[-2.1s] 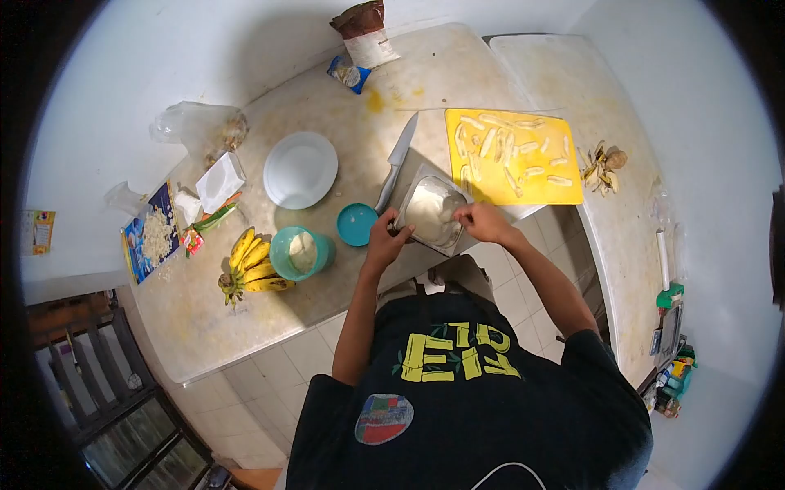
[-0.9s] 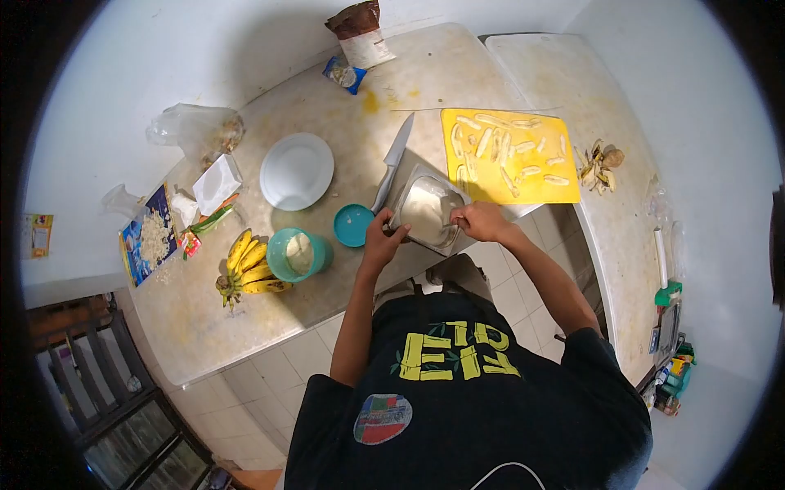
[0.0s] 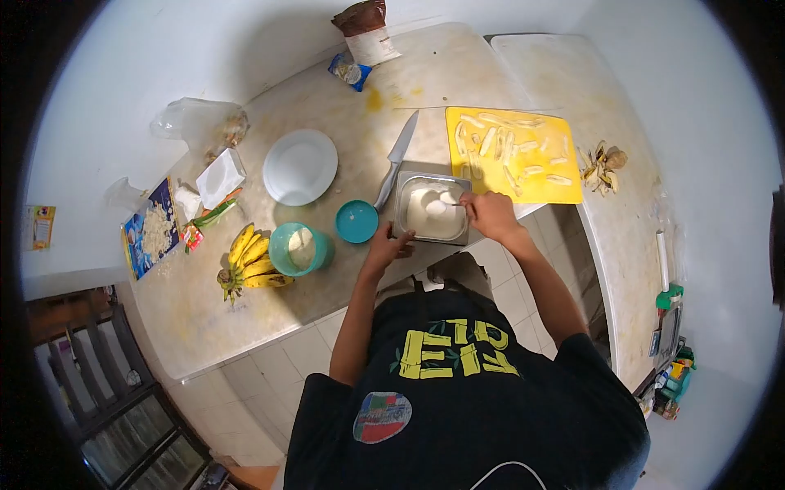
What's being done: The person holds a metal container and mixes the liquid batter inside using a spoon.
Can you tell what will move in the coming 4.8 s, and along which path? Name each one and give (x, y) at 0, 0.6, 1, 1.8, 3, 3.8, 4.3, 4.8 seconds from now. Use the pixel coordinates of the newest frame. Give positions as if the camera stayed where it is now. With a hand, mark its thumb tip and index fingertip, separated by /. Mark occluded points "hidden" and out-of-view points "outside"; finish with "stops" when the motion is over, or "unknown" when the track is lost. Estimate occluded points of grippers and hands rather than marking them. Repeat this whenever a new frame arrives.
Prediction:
metal spoon: (451, 201) (432, 218) (451, 189) (435, 223) (451, 223) (460, 211) (455, 224) (437, 217)
right hand: (468, 206)/(466, 205) (447, 209)/(446, 211) (463, 203)/(460, 197) (448, 216)/(448, 218) (460, 218)/(456, 218) (482, 225)/(477, 220) (479, 242)/(478, 237) (455, 219)/(449, 214)

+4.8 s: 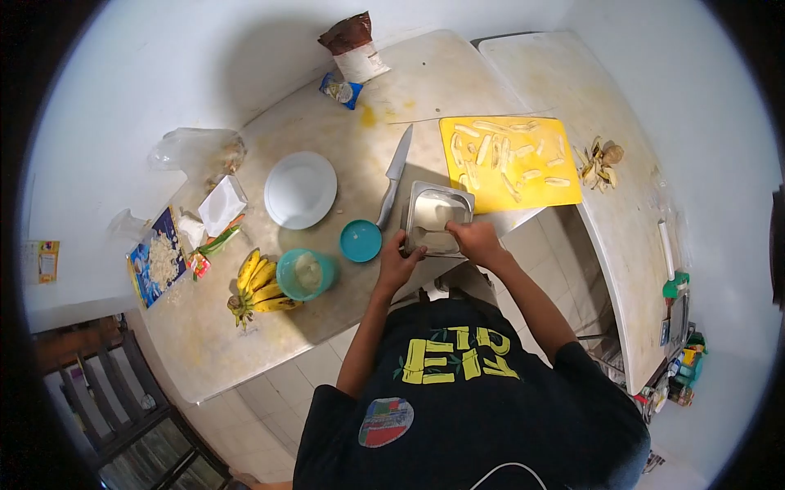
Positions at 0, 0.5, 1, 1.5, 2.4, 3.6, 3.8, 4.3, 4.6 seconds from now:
metal spoon: (439, 232) (448, 203) (440, 198) (451, 203) (449, 206) (438, 214) (435, 206) (445, 207) (447, 211)
right hand: (456, 233)/(451, 228) (464, 219)/(461, 210) (468, 211)/(453, 203) (476, 207)/(462, 198) (469, 212)/(465, 207) (458, 225)/(451, 214) (461, 218)/(458, 212) stops

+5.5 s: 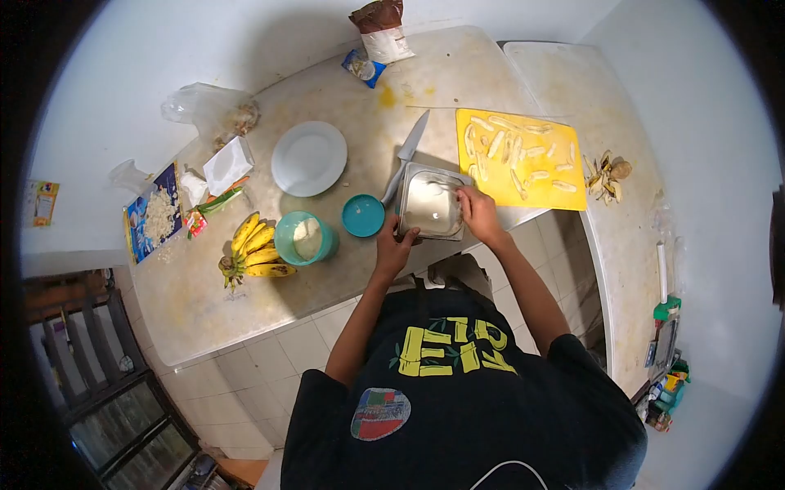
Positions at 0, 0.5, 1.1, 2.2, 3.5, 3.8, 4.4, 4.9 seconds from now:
metal spoon: (446, 187) (444, 194) (437, 214) (444, 177) (460, 185) (460, 184) (430, 197) (429, 190)
left hand: (417, 228)/(410, 222) (412, 223)/(403, 219) (411, 221)/(400, 217) (419, 219)/(409, 215) (426, 216)/(419, 215) (424, 216)/(415, 210) (414, 214)/(408, 215) (415, 216)/(404, 207)
right hand: (460, 196)/(458, 196) (452, 207)/(451, 203) (444, 221)/(443, 216) (455, 182)/(454, 181) (467, 176)/(463, 182) (466, 176)/(462, 180) (438, 197)/(431, 193) (436, 193)/(432, 185)

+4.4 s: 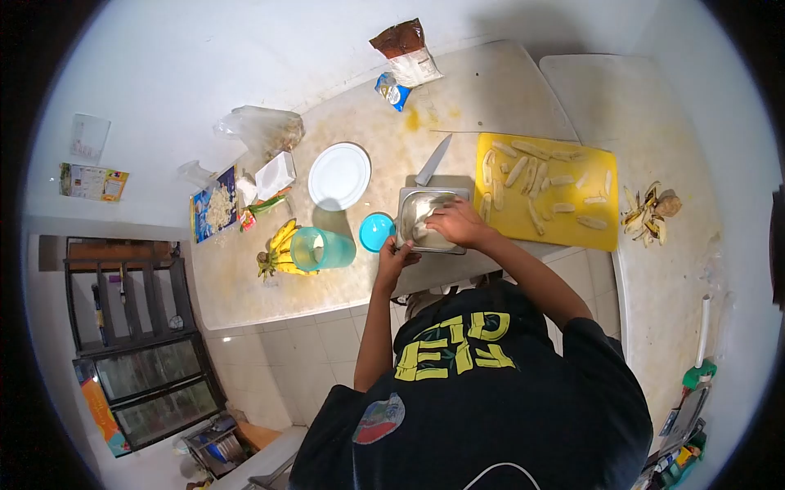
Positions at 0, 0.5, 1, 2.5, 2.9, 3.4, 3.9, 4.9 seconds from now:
metal spoon: (424, 225) (425, 219) (438, 197) (460, 224) (462, 212) (461, 213) (461, 222) (444, 211)
left hand: (410, 240)/(407, 240) (411, 242)/(406, 231) (421, 248)/(410, 234) (423, 247)/(410, 237) (424, 248)/(412, 238) (425, 248)/(410, 239) (425, 249)/(408, 242) (412, 232)/(400, 226)
right hand: (432, 227)/(427, 222) (430, 222)/(429, 214) (449, 208)/(446, 205) (467, 207)/(465, 214) (468, 205)/(467, 209) (468, 208)/(468, 213) (468, 209)/(466, 214) (457, 205)/(460, 210)

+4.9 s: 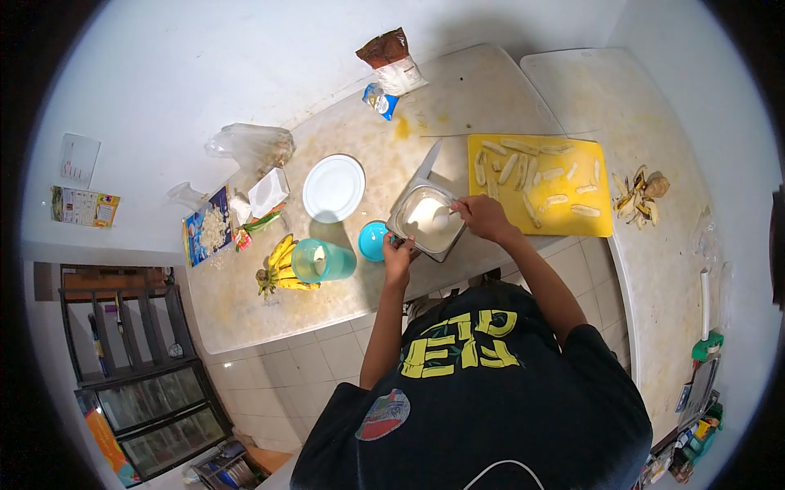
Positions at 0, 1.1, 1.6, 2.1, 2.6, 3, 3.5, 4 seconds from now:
square stainless steel container: (428, 219) (440, 224) (442, 223) (440, 223) (440, 223) (440, 223) (437, 223) (444, 224)
metal spoon: (443, 212) (439, 212) (439, 217) (436, 222) (432, 223) (436, 221) (423, 232) (439, 206)
left hand: (413, 236)/(400, 231) (414, 245)/(403, 233) (418, 249)/(404, 233) (477, 232)/(451, 203) (472, 242)/(448, 211) (462, 239)/(448, 214) (423, 259)/(416, 248) (430, 259)/(422, 248)
right hand: (455, 205)/(458, 209) (446, 204)/(449, 204) (453, 202)/(454, 202) (454, 205)/(457, 209) (449, 206)/(453, 213) (450, 205)/(452, 207) (426, 230)/(428, 228) (450, 211)/(448, 209)

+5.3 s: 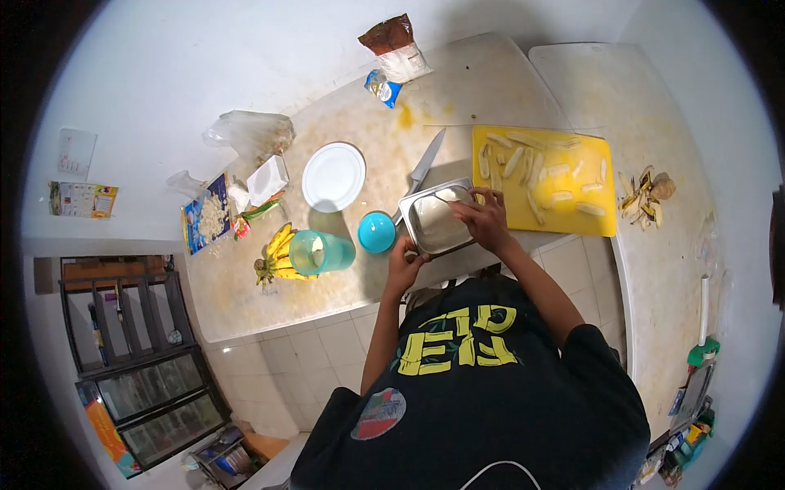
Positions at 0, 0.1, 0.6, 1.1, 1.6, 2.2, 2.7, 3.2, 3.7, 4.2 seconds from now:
metal spoon: (444, 200) (445, 222) (449, 194) (452, 197) (460, 212) (445, 198) (453, 202) (454, 203) (453, 212) (453, 215)
left hand: (428, 256)/(418, 247) (427, 256)/(418, 246) (426, 251)/(417, 244) (431, 247)/(421, 240) (427, 247)/(417, 238) (415, 245)/(409, 233) (408, 237)/(405, 226) stops
right hand: (457, 220)/(451, 212) (454, 226)/(447, 219) (465, 207)/(463, 203) (470, 197)/(470, 200) (469, 203)/(469, 208) (459, 199)/(458, 199) (470, 202)/(465, 204) stops

